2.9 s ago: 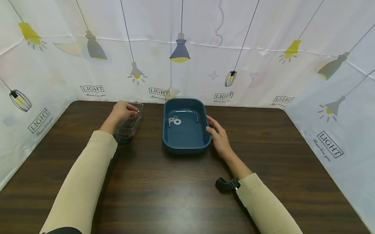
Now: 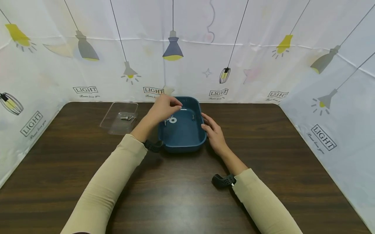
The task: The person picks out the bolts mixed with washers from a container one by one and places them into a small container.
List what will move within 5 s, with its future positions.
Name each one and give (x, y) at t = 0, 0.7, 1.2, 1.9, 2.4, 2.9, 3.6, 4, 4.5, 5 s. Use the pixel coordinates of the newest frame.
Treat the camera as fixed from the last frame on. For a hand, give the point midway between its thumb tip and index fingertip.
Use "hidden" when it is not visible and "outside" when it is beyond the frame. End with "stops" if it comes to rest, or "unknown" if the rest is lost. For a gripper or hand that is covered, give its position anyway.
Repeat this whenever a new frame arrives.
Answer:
left hand: (186, 107) (199, 112) (198, 115) (196, 120) (196, 121) (196, 117) (197, 120) stops

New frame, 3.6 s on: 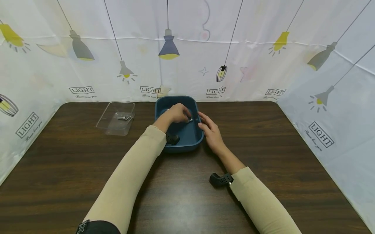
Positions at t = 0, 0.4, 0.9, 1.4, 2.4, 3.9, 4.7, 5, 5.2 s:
silver bolt: (190, 120) (190, 119) (190, 120) (190, 120) (180, 107) (121, 108) (127, 118) (127, 122) (128, 123)
left hand: (194, 119) (193, 119) (194, 119) (195, 119) (185, 107) (127, 109) (133, 118) (132, 121) (133, 122)

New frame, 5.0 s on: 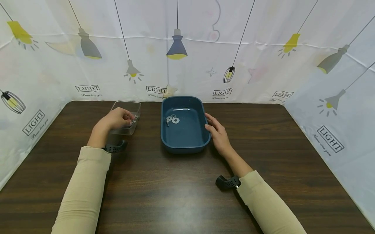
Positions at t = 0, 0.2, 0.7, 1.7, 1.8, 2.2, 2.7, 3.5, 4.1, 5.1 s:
left hand: (138, 121) (138, 122) (138, 123) (140, 122) (140, 122) (141, 117) (145, 109) (174, 112) (182, 119) (185, 122)

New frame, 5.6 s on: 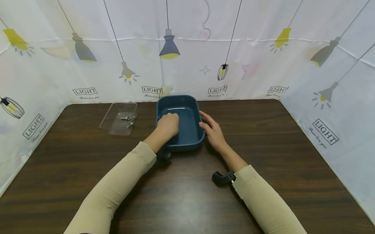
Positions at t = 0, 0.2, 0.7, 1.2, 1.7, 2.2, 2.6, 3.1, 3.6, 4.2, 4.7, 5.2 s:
silver bolt: hidden hidden hidden (182, 127) (184, 125) (185, 123) (185, 117) (173, 111) (148, 104) (121, 108) (123, 116) (126, 118)
left hand: (182, 124) (182, 124) (189, 123) (186, 126) (189, 125) (191, 122) (191, 117) (179, 111) (154, 105) (128, 109) (129, 115) (132, 118)

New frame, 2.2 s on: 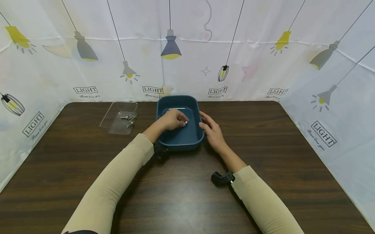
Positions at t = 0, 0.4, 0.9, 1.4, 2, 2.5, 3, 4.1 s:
silver bolt: (185, 123) (185, 117) (173, 111) (148, 104) (121, 107) (123, 115) (126, 118) (126, 119)
left hand: (191, 123) (191, 117) (179, 111) (155, 104) (129, 109) (130, 114) (132, 117) (132, 118)

